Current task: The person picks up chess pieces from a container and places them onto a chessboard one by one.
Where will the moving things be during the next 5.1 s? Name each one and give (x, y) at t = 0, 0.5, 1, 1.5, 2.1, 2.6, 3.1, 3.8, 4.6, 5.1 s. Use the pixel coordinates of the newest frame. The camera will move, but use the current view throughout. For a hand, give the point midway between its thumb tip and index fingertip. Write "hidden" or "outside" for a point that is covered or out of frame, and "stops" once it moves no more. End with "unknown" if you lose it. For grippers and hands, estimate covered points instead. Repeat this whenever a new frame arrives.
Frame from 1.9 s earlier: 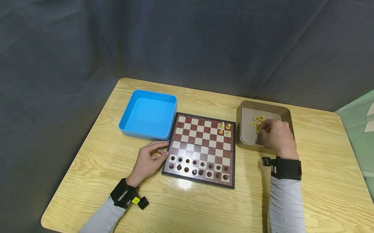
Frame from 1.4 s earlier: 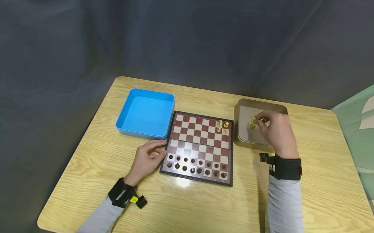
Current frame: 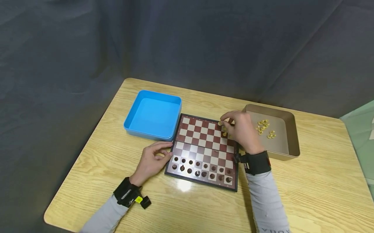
right hand: (226, 121) (224, 124) (223, 125) (223, 125) (223, 125) (231, 122) (251, 120) (267, 132) (266, 132) (265, 124)

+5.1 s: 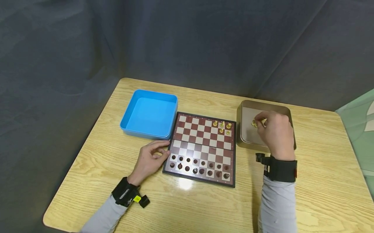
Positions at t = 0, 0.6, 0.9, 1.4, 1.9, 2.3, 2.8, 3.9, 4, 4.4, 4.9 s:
gold chess pawn: (254, 123) (236, 122) (225, 123) (218, 126) (215, 129) stops
right hand: (261, 120) (242, 120) (232, 123) (223, 125) (220, 128) (220, 129) (219, 130) (238, 121) (242, 120) (254, 119) (263, 125)

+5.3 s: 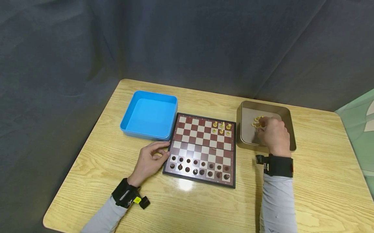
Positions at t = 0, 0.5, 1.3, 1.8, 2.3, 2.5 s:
tall gold chess piece: hidden (260, 124) (258, 121) (256, 119) (239, 113) (233, 112)
right hand: (264, 126) (264, 125) (265, 123) (264, 117) (246, 111) (238, 111)

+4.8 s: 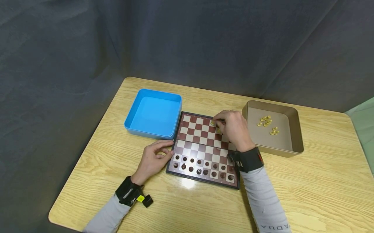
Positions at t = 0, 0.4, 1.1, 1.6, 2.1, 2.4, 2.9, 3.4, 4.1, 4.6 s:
right hand: (218, 120) (222, 118) (251, 112) (258, 114) (262, 119) (263, 120) (263, 123) (264, 127) (263, 123) (261, 116)

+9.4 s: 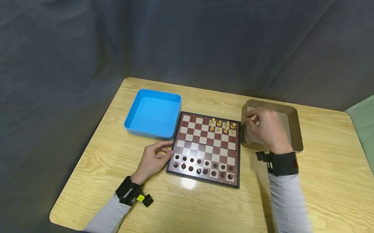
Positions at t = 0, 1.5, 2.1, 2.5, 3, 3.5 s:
tall gold chess piece: hidden (265, 121) (263, 119) (262, 119) (248, 113) (229, 112)
right hand: (251, 118) (272, 123) (271, 120) (270, 116) (256, 110) (237, 109)

